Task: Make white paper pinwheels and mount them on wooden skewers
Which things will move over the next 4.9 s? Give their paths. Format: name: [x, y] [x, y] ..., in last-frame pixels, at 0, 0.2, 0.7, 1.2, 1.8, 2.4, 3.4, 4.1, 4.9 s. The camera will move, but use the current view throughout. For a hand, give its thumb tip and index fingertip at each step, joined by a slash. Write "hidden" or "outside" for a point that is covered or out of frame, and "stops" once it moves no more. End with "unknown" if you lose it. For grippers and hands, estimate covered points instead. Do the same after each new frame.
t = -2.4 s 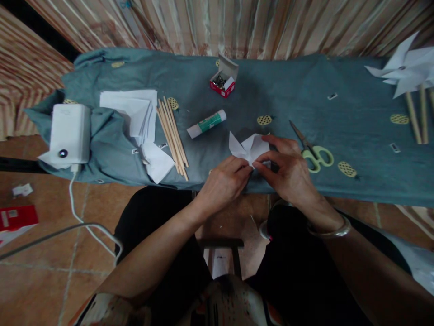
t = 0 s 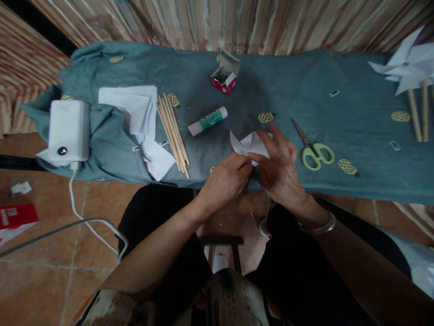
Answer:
white paper pinwheel: [251, 150] [252, 150] [253, 151] [249, 158] stops
left hand: [253, 172]/[252, 175] [253, 172]/[252, 174] [238, 162]/[241, 161] [251, 180]/[249, 176] [248, 179]/[246, 178] [247, 180]/[254, 169] [250, 182]/[250, 180] stops
right hand: [260, 164]/[241, 157] [267, 163]/[250, 154] [274, 152]/[270, 145] [267, 174]/[266, 167] [267, 175]/[259, 172] [254, 169]/[253, 169] [253, 171]/[251, 173] [253, 172]/[247, 171] [254, 171]/[252, 170]

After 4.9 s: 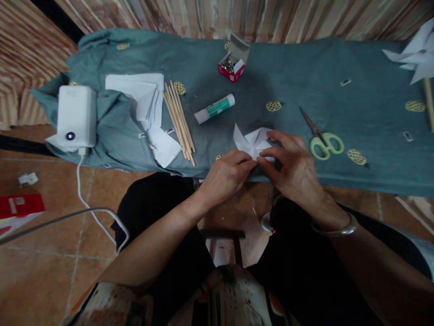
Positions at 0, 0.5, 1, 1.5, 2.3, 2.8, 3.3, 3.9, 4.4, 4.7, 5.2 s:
white paper pinwheel: [254, 147] [253, 147] [253, 147] [253, 147] [252, 146] [250, 147] [249, 146] [257, 133] [263, 110] [265, 105] [262, 110]
left hand: [253, 168]/[258, 166] [254, 168]/[257, 168] [253, 168]/[257, 168] [251, 169]/[256, 170] [252, 168]/[255, 169] [245, 165]/[251, 162] [244, 173]/[244, 161] [239, 139]/[247, 150] [266, 102]/[265, 111] [278, 104]/[268, 110] [261, 111]/[260, 115]
right hand: [260, 158]/[258, 158] [259, 159]/[257, 158] [259, 160]/[257, 158] [261, 157]/[251, 152] [258, 160]/[245, 155] [261, 164]/[247, 155] [257, 156]/[247, 152] [265, 140]/[250, 138] [256, 140]/[260, 111] [273, 130]/[264, 109] [300, 105]/[303, 81]

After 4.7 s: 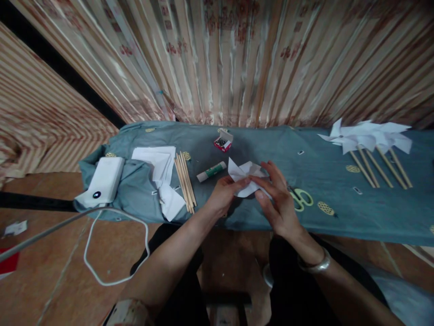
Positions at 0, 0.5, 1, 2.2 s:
white paper pinwheel: [248, 177] [247, 177] [251, 185] [239, 175]
left hand: [255, 180]/[251, 179] [247, 179]/[247, 180] [256, 189]/[252, 185] [244, 178]/[239, 177]
right hand: [255, 195]/[248, 179] [269, 181]/[269, 164] [251, 186]/[255, 174] [263, 168]/[256, 168]

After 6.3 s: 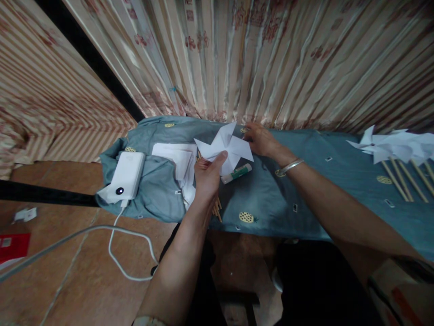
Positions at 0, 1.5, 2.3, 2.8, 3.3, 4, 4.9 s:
white paper pinwheel: [225, 150] [262, 171] [278, 182] [291, 194] stops
metal thumbtack: hidden [277, 194] [298, 192] [294, 197] [296, 199] stops
left hand: [230, 151]/[226, 149] [266, 172]/[262, 170] [281, 185]/[277, 183] [299, 199]/[290, 196] [301, 202]/[291, 196] [300, 202]/[290, 200] [300, 203]/[289, 199]

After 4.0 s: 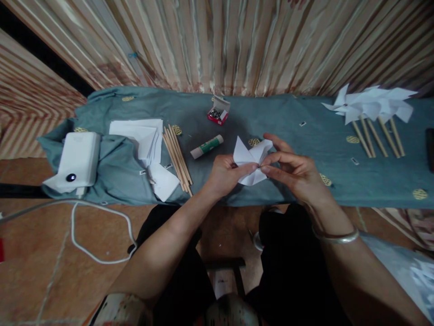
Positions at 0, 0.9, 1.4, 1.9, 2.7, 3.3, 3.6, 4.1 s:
metal thumbtack: [259, 166] [258, 166] [258, 167] [257, 167] [257, 165] [251, 160] [254, 163] [250, 165]
left hand: [262, 167]/[256, 167] [262, 168]/[255, 166] [262, 167]/[254, 166] [261, 167]/[254, 166] [266, 168]/[255, 165] [256, 159]/[249, 157] [258, 163]/[252, 163] [256, 165]/[249, 167]
right hand: [260, 170]/[262, 168] [259, 171]/[262, 168] [258, 171]/[262, 169] [257, 172]/[261, 169] [257, 169]/[258, 169] [267, 157]/[269, 143] [256, 162]/[252, 159] [250, 168]/[249, 162]

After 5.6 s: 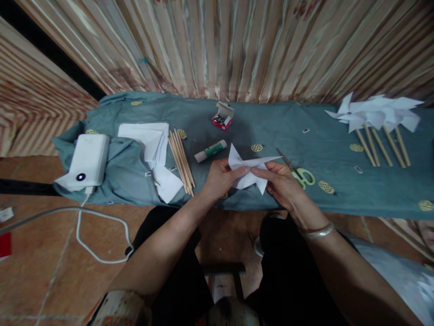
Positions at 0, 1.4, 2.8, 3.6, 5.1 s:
white paper pinwheel: [250, 169] [249, 170] [261, 172] [267, 185] [248, 200]
metal thumbtack: hidden hidden [262, 173] [268, 186] hidden
wooden skewer: hidden hidden [189, 170] [210, 167] [245, 215]
left hand: [255, 169]/[247, 169] [253, 174]/[246, 171] [188, 159]/[184, 143] [214, 171]/[213, 166] [250, 219]/[251, 220]
right hand: [249, 171]/[251, 168] [248, 172]/[248, 168] [262, 174]/[260, 169] [268, 188]/[266, 180] [259, 199]/[251, 195]

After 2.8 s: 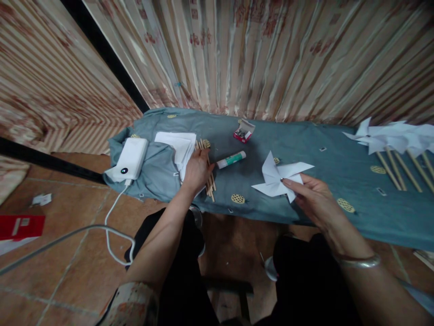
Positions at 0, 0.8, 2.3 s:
white paper pinwheel: [280, 179] [286, 190] [265, 206]
metal thumbtack: [281, 180] [287, 191] hidden
wooden skewer: [210, 174] [234, 171] [261, 221]
left hand: [210, 164]/[209, 150] [237, 174]/[236, 171] [267, 224]/[267, 227]
right hand: [281, 181]/[279, 177] [287, 192]/[285, 186] [276, 207]/[269, 202]

